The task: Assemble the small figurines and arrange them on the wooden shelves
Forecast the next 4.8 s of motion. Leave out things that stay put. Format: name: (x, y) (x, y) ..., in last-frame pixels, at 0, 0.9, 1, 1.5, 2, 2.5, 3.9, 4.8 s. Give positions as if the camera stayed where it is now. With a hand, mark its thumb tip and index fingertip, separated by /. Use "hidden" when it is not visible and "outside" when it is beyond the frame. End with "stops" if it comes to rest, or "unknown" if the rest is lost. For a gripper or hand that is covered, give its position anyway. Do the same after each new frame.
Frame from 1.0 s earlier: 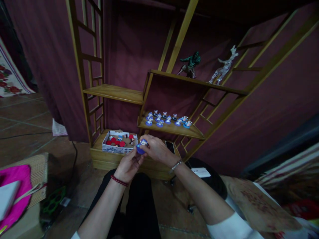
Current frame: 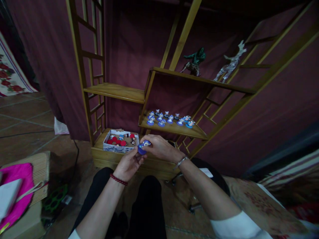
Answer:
small white figurine on purple base: (144, 147) (141, 145) (141, 146) (143, 146) (143, 147) (155, 149) (179, 148) (180, 133)
left hand: (138, 147)/(142, 148) (136, 147)/(141, 147) (136, 147)/(141, 148) (138, 147)/(142, 148) (139, 149)/(142, 149) (150, 151)/(153, 151) (172, 150)/(174, 150) (181, 143)/(180, 135)
right hand: (143, 147)/(141, 144) (143, 147)/(139, 139) (144, 147)/(140, 141) (145, 147)/(142, 142) (145, 148)/(143, 144) (156, 152)/(153, 143) (178, 155)/(179, 140) (177, 139)/(179, 128)

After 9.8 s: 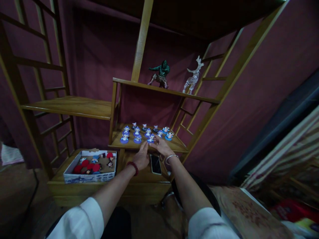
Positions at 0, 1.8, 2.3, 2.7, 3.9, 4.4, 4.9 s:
left hand: (147, 157)/(149, 142) (131, 184)/(138, 176) (102, 198)/(108, 189) (94, 198)/(100, 188) (96, 172)/(94, 175) unknown
right hand: (150, 144)/(150, 136) (150, 154)/(150, 152) (109, 181)/(107, 180) (101, 180)/(100, 179) (103, 170)/(99, 168) unknown

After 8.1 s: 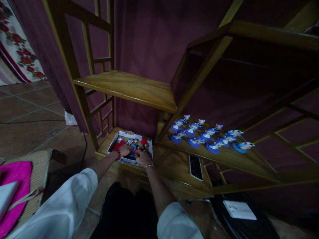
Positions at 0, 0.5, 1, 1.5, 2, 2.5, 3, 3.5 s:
light blue round base: (133, 147) (133, 147) (133, 147) (133, 147) (134, 152) (135, 150) (138, 150) (139, 150)
left hand: (131, 152)/(134, 153) (130, 152)/(135, 153) (132, 150)/(136, 150) (129, 148)/(134, 147) (131, 147)/(135, 148) (132, 147)/(136, 147) (130, 148)/(131, 147) (129, 146)/(125, 145)
right hand: (137, 155)/(135, 153) (134, 156)/(133, 158) (135, 155)/(133, 157) (136, 154)/(134, 152) (137, 154)/(134, 151) (136, 153)/(137, 148) (140, 150)/(139, 149) (141, 150)/(141, 150)

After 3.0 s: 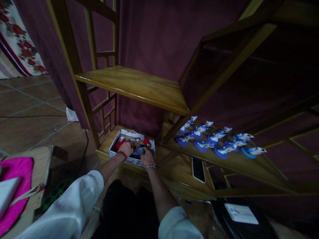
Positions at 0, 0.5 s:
left hand: (132, 149)/(133, 147) (131, 147)/(126, 145)

